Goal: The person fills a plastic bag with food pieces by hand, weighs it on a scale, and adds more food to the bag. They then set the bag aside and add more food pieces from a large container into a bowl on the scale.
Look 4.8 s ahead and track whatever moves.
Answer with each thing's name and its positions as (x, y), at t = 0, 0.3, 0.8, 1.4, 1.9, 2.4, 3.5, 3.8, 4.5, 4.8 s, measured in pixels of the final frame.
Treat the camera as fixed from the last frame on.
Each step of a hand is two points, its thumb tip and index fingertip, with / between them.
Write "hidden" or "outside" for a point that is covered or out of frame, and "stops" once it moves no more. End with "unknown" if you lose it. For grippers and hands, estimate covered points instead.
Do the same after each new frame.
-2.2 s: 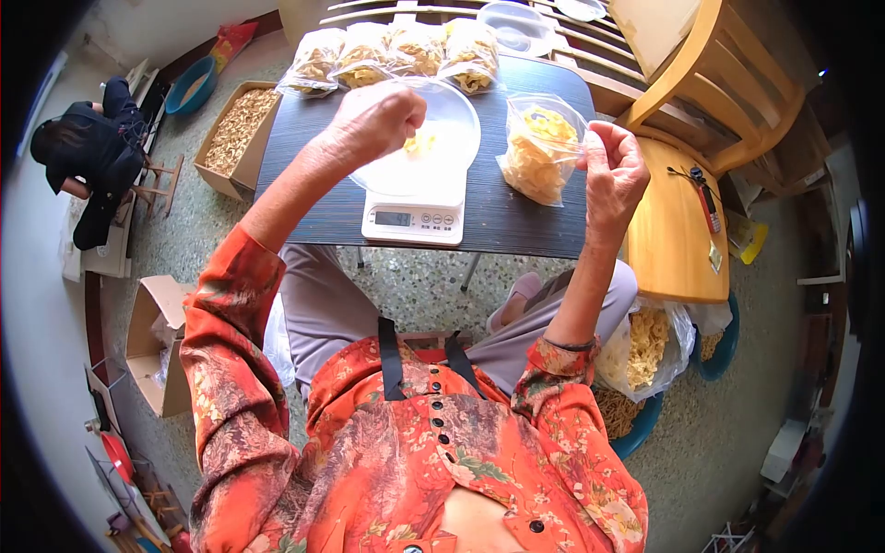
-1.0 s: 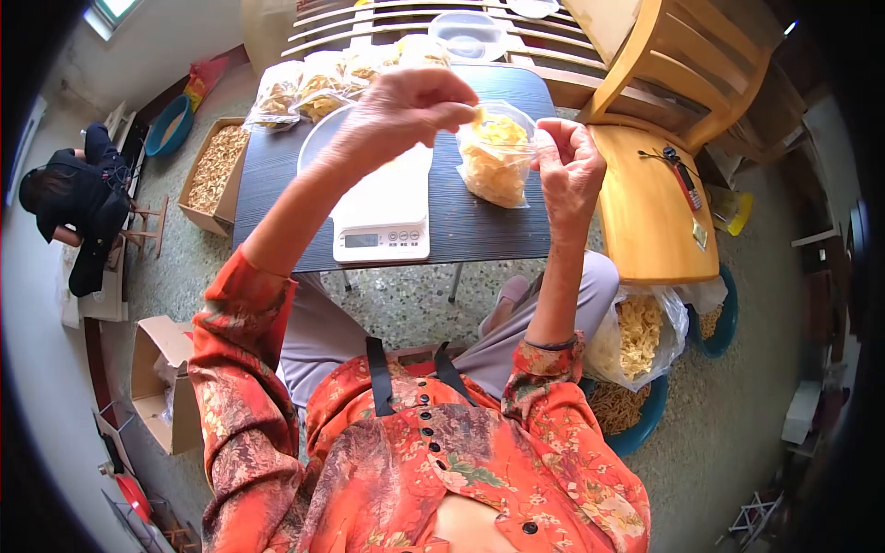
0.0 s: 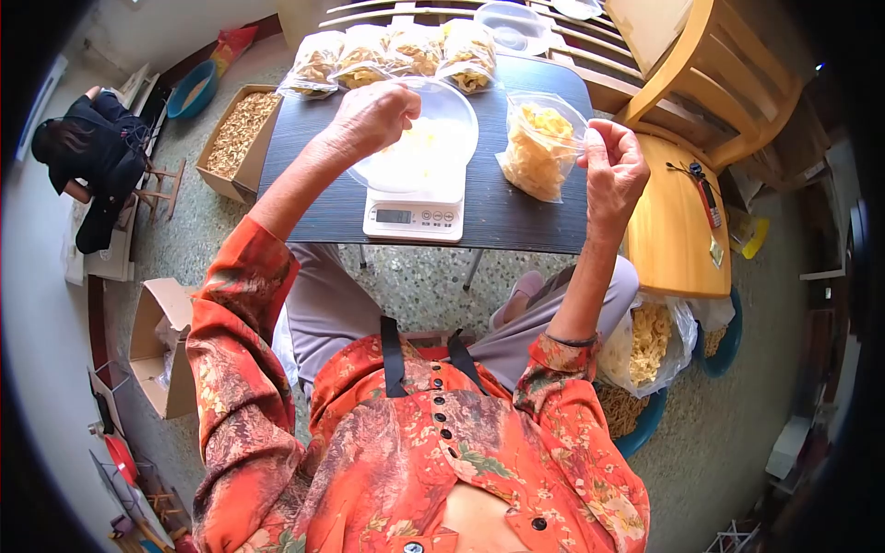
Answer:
clear zip bag of yellow food pieces: (539, 149) (538, 149) (540, 149) (548, 154) (545, 169) (539, 148) (541, 148) (543, 148) (540, 146) (536, 144)
pinch of yellow food pieces: (412, 133) (415, 133) (449, 81) hidden hidden hidden hidden hidden hidden hidden
pinch of yellow food pieces: hidden hidden hidden hidden (386, 142) (386, 142) (411, 105) (517, 100) hidden hidden
left hand: (407, 122)/(407, 115) (406, 131)/(407, 123) (438, 78)/(449, 83) (551, 119)/(555, 108) (568, 141)/(566, 133) (399, 100)/(395, 98) (415, 93)/(411, 93) (519, 86)/(513, 82) (424, 170)/(427, 160) (424, 168)/(426, 159)

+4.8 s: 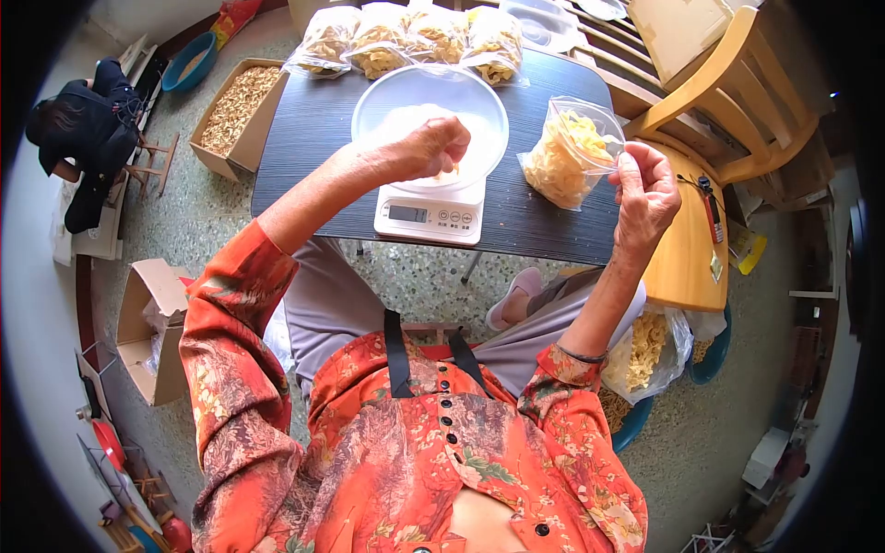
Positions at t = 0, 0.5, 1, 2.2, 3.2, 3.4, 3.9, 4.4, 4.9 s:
clear zip bag of yellow food pieces: (570, 155) (572, 159) (580, 161) (577, 163) (569, 158) (568, 157) (573, 163) (581, 163) (587, 169)
pinch of yellow food pieces: (449, 169) (523, 93) hidden hidden hidden hidden hidden hidden hidden
pinch of yellow food pieces: hidden hidden hidden hidden (440, 170) (438, 151) hidden hidden hidden
left hand: (447, 167)/(450, 157) (524, 90)/(511, 90) (511, 92)/(505, 85) (587, 117)/(585, 105) (429, 165)/(429, 158) (427, 142)/(427, 141) (570, 122)/(572, 115) (556, 135)/(589, 127) (555, 132)/(557, 131)
right hand: (625, 154)/(627, 148) (619, 156)/(622, 149) (630, 156)/(633, 148) (627, 158)/(628, 149) (620, 152)/(621, 145) (618, 152)/(620, 146) (616, 154)/(620, 145) (631, 164)/(619, 143) (610, 182)/(630, 164)

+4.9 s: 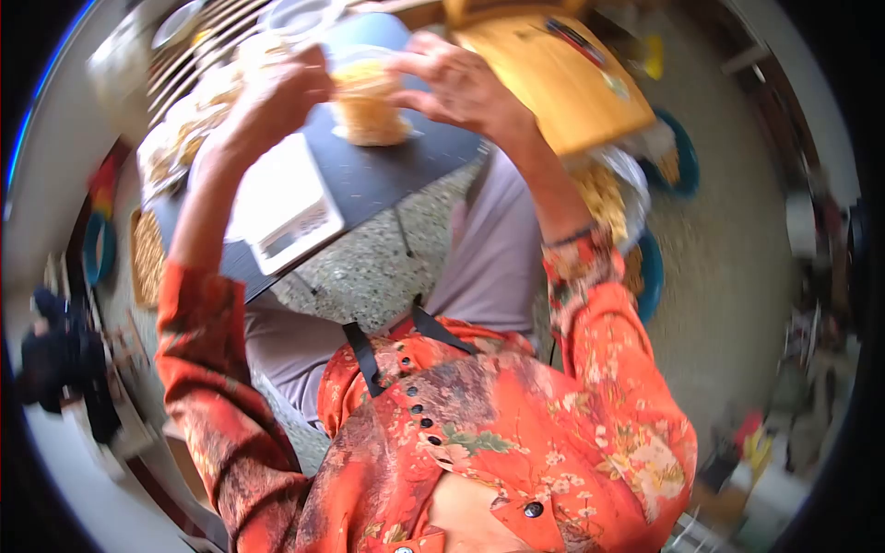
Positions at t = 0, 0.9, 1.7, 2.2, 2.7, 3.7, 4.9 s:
clear zip bag of yellow food pieces: (368, 100) (369, 92) (310, 80) (207, 132) (156, 252) (138, 308) (297, 193)
large handful of yellow food strips: hidden (580, 197) (596, 179) (616, 148) (487, 54) (290, 157) (271, 165)
left hand: (322, 96)/(324, 93) (325, 60)/(329, 57) (224, 66)/(235, 46) (112, 149)/(114, 122) (100, 284)/(97, 268) (108, 323)/(102, 311) (231, 123)/(234, 105)
right hand: (396, 92)/(394, 64) (574, 221)/(576, 183) (603, 180)/(606, 160) (622, 144)/(625, 118) (492, 30)/(473, 2) (287, 151)/(257, 128) (339, 130)/(332, 84)

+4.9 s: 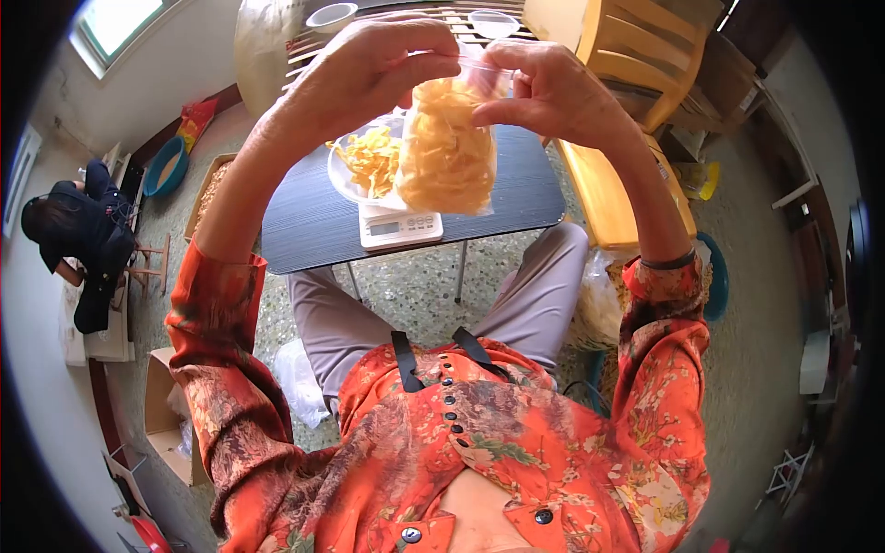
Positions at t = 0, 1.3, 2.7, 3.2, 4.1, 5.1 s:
clear zip bag of yellow food pieces: (447, 141) (504, 66) (497, 110) (494, 133) (493, 124) (471, 75)
left hand: (450, 68)/(447, 64) (525, 35)/outside (485, 68)/(482, 65) (485, 93)/(490, 88) (478, 83)/(484, 71) (457, 82)/(456, 78)
right hand: (482, 117)/(485, 89) (522, 68)/(516, 51) (503, 132)/(510, 101) (514, 119)/(521, 86) (532, 91)/(533, 78) (511, 89)/(512, 86)

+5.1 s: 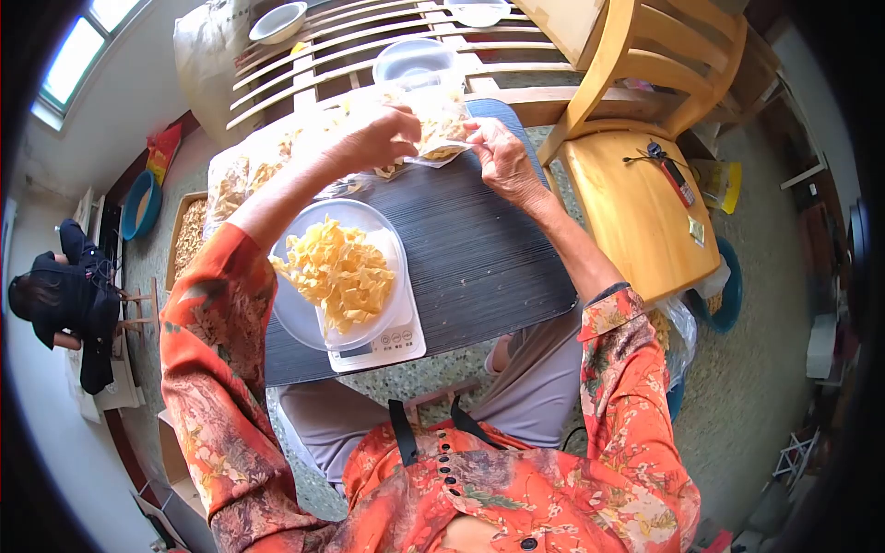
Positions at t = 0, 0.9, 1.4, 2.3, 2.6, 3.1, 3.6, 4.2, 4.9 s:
clear zip bag of yellow food pieces: (437, 124) (435, 120) (435, 130) (427, 155) stops
handful of yellow food strips: hidden hidden hidden hidden hidden hidden hidden (619, 322) (650, 313)
left hand: (417, 148)/(415, 143) (385, 139)/(391, 135) (397, 122)/(426, 102) (341, 209)/(344, 194) (417, 412)/(422, 401) (407, 390)/(406, 375) (415, 390)/(413, 377) (407, 390)/(406, 379) (407, 390)/(407, 377)
right hand: (477, 144)/(477, 141) (476, 130)/(471, 121) (488, 153)/(472, 135) (568, 242)/(568, 227) (606, 322)/(609, 314) (628, 341)/(630, 339) (607, 308)/(619, 303) (619, 326)/(627, 314) (654, 313)/(656, 306)

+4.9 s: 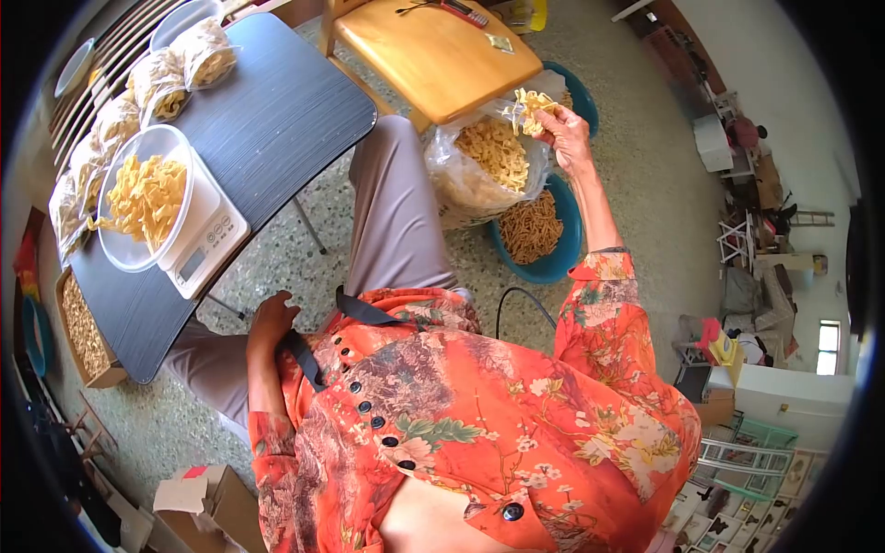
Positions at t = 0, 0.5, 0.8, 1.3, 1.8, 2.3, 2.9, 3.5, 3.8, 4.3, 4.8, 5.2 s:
handful of yellow food strips: (532, 112) (468, 40) (217, 43) (91, 207) (110, 208) hidden hidden hidden hidden hidden hidden hidden
small bunch of yellow food strips: hidden hidden hidden hidden hidden hidden hidden hidden hidden hidden (498, 138) (524, 104)
right hand: (538, 111)/(536, 104) (482, 40)/(478, 29) (227, 40)/(224, 21) (83, 214)/(95, 195) (105, 205)/(104, 156) (100, 198)/(98, 160) (133, 174)/(125, 146) (474, 145)/(478, 130) (469, 153)/(467, 141) (472, 136)/(474, 141) (498, 132)/(499, 130) (526, 105)/(526, 101)

